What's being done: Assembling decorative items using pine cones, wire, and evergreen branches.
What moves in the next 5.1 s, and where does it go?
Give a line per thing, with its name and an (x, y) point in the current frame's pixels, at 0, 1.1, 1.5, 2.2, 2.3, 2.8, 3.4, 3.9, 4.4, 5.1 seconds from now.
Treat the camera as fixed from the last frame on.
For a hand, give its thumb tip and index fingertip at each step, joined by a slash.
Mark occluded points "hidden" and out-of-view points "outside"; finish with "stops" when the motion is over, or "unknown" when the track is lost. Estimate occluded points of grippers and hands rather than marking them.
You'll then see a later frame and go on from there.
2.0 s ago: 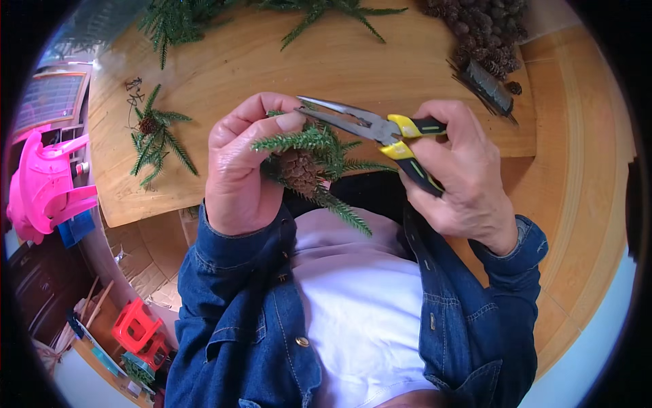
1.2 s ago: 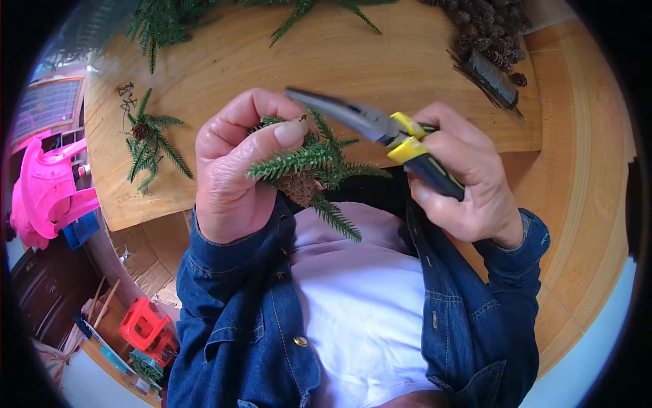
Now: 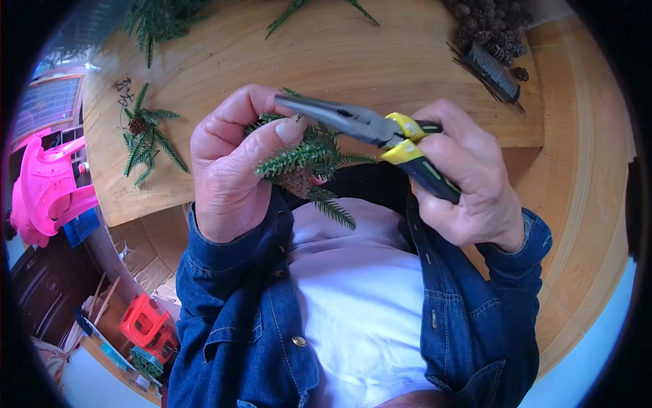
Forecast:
yellow and black needle-nose pliers: (385, 133) (391, 161) (390, 166) (384, 163) (382, 160) (401, 150) (384, 158) (360, 160) (557, 117) (535, 96)
evergreen sprig with pine cone: (304, 161) (311, 163) (318, 165) (327, 157) (328, 154) (327, 153) (323, 170) (320, 169) (326, 150) (325, 162)
left hand: (287, 119)/(294, 106) (294, 153)/(280, 132) (303, 157)/(286, 134) (308, 156)/(293, 141) (307, 151)/(296, 139) (299, 134)/(301, 114) (285, 137)/(302, 120) (280, 139)/(297, 123) (287, 124)/(294, 112) (281, 131)/(287, 110)
right hand: (439, 179)/(418, 154) (454, 254)/(414, 202) (455, 252)/(416, 206) (443, 228)/(419, 206) (440, 228)/(415, 205) (452, 226)/(423, 187) (431, 215)/(410, 186) (420, 212)/(403, 185) (539, 154)/(538, 153) (548, 138)/(545, 126)

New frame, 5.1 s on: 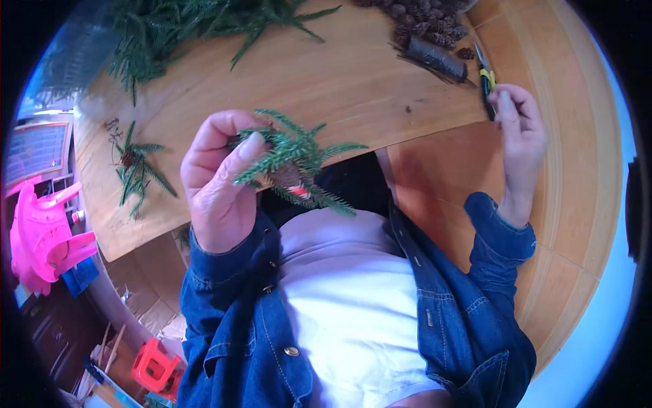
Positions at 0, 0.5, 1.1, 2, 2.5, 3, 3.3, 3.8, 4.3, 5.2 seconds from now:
evergreen sprig with pine cone: (287, 161) (245, 182) hidden hidden hidden hidden hidden hidden hidden hidden
evergreen sprig with pine cone: (133, 165) (133, 165) (146, 149) hidden hidden hidden hidden hidden hidden hidden
thin brown wire: hidden hidden hidden hidden hidden (469, 86) (471, 87) (471, 88) (470, 90) (351, 157)
left hand: (247, 141)/(250, 124) (232, 175)/(233, 160) (145, 150)/(141, 124) (113, 263)/(97, 250) (317, 175)/(333, 162) (327, 182)/(338, 169) (327, 181)/(338, 169) (326, 183)/(338, 171) (324, 182)/(337, 175) (337, 154)/(336, 148)
right hand: (499, 100)/(495, 91) (291, 130)/(298, 143) (226, 299)/(274, 294) (378, 127)/(384, 128) (474, 91)/(479, 89) (483, 97)/(488, 98) (486, 95)/(490, 96) (498, 95)/(498, 97) (482, 101)/(489, 101) (384, 185)/(394, 182)

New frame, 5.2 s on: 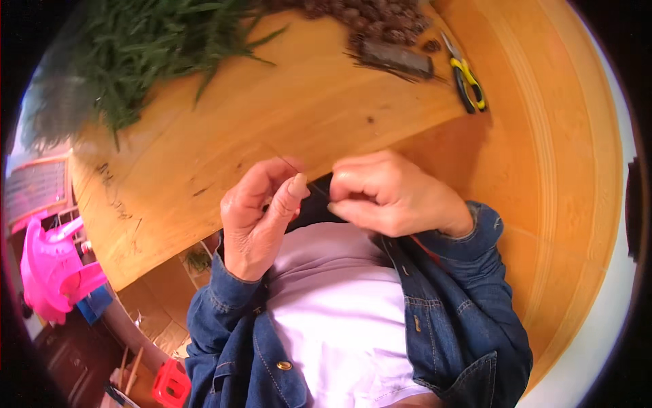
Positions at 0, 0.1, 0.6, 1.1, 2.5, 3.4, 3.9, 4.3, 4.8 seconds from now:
thin brown wire: (309, 182) (283, 180) (235, 179) (269, 107) (332, 64) (349, 82) (243, 198) (213, 202) (227, 192)
small brown pine cone: hidden hidden hidden hidden hidden (289, 25) (234, 183) (227, 201) (235, 200)
left hand: (294, 181)/(294, 174) (277, 183)/(280, 179) (222, 176)/(223, 182) (257, 97)/(262, 101) (321, 30)/(325, 39) (287, 35)/(281, 23) (246, 200)/(222, 172) (235, 215)/(211, 195) (248, 216)/(223, 194)
right hand: (346, 204)/(356, 200) (320, 217)/(325, 213) (248, 194)/(254, 189) (294, 137)/(297, 139) (339, 94)/(337, 101) (359, 113)/(354, 111) (271, 203)/(261, 198) (251, 215)/(241, 211) (263, 206)/(255, 200)

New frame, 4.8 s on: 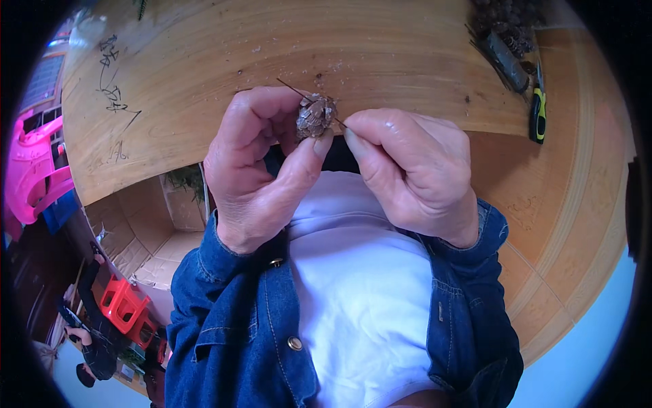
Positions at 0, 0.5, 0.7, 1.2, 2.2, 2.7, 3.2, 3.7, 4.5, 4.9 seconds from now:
thin brown wire: (310, 99) (335, 97) (329, 95) (354, 131) (358, 110) (386, 176) (380, 134) (369, 111) (376, 127) (384, 142)
small brown pine cone: (315, 115) (342, 111) (342, 109) (340, 128) (367, 132) (381, 158) (374, 154) (367, 131) (364, 128) (372, 145)
left hand: (324, 143)/(300, 100) (337, 141)/(335, 94) (340, 118)/(340, 82) (312, 116)/(348, 105) (366, 128)/(377, 118) (374, 154)/(392, 147) (360, 138)/(386, 130) (354, 105)/(373, 98) (341, 105)/(368, 97) (357, 123)/(378, 118)
right hand: (356, 138)/(355, 126) (368, 138)/(368, 122) (367, 140)/(368, 126) (379, 151)/(384, 139) (390, 154)/(394, 145) (384, 123)/(383, 124) (387, 112)/(388, 122) (362, 186)/(352, 167) (405, 144)/(414, 139) (427, 141)/(431, 145)

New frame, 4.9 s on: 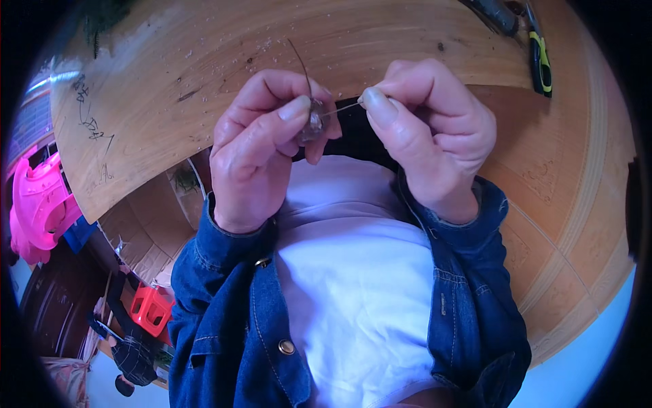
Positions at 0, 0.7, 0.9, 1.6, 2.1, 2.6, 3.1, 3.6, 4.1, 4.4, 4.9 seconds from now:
thin brown wire: (320, 114) (325, 87) (315, 79) (307, 78) (300, 78) (315, 87) hidden hidden hidden hidden hidden
small brown pine cone: (311, 121) (324, 112) (313, 119) (318, 108) (297, 111) (306, 126) (294, 135) (285, 143) (291, 147) (298, 127) (278, 112)
left hand: (283, 100)/(314, 89) (322, 126)/(322, 96) (320, 131)/(317, 102) (314, 119)/(316, 87) (299, 119)/(296, 92) (304, 129)/(310, 106) (272, 121)/(289, 111) (270, 140)/(300, 122) (293, 154)/(303, 138) (300, 132)/(299, 91) (289, 168)/(294, 138)
right hand: (375, 102)/(380, 106) (362, 98)/(372, 105) (353, 104)/(376, 108) (303, 41)/(345, 85) (332, 58)/(344, 88) (309, 110)/(325, 102) (289, 118)/(295, 119) (314, 136)/(323, 123) (317, 140)/(340, 137) (308, 111)/(347, 119) (307, 151)/(328, 145)

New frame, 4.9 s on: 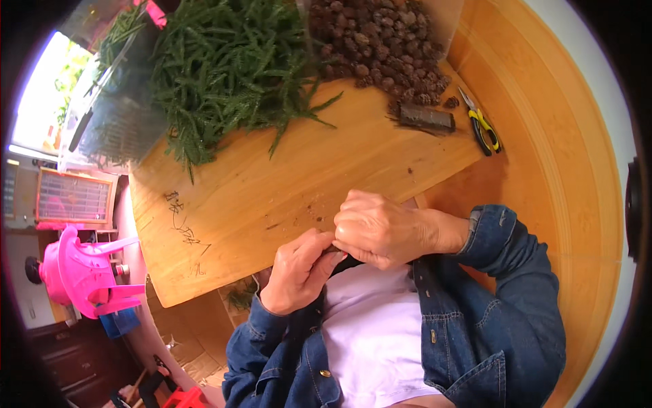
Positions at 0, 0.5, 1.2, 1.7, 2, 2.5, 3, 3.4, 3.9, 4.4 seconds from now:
thin brown wire: hidden (321, 207) (326, 192) (322, 193) (326, 202) (317, 218) (328, 222) (323, 222) (309, 199) hidden
small brown pine cone: (330, 227) (319, 220) (333, 217) (330, 214) (333, 223) (327, 227) (339, 231) (335, 232) (315, 209) (273, 196)
green evergreen branch: hidden hidden hidden hidden hidden hidden hidden (222, 116) (199, 176) (241, 214)
left hand: (338, 256)/(338, 240) (323, 226)/(315, 205) (325, 212)/(321, 201) (316, 196)/(312, 195) (314, 197)/(318, 199) (304, 204)/(304, 209) (251, 91)/(242, 84) (208, 121)/(208, 120) (166, 185)/(175, 176) (204, 196)/(216, 201)
right hand: (346, 245)/(355, 240) (352, 218)/(345, 207) (331, 207)/(319, 202) (328, 207)/(314, 203) (329, 221)/(315, 213) (325, 236)/(317, 230) (337, 241)/(331, 232) (332, 242)/(328, 232) (312, 218)/(303, 209) (275, 200)/(266, 190)

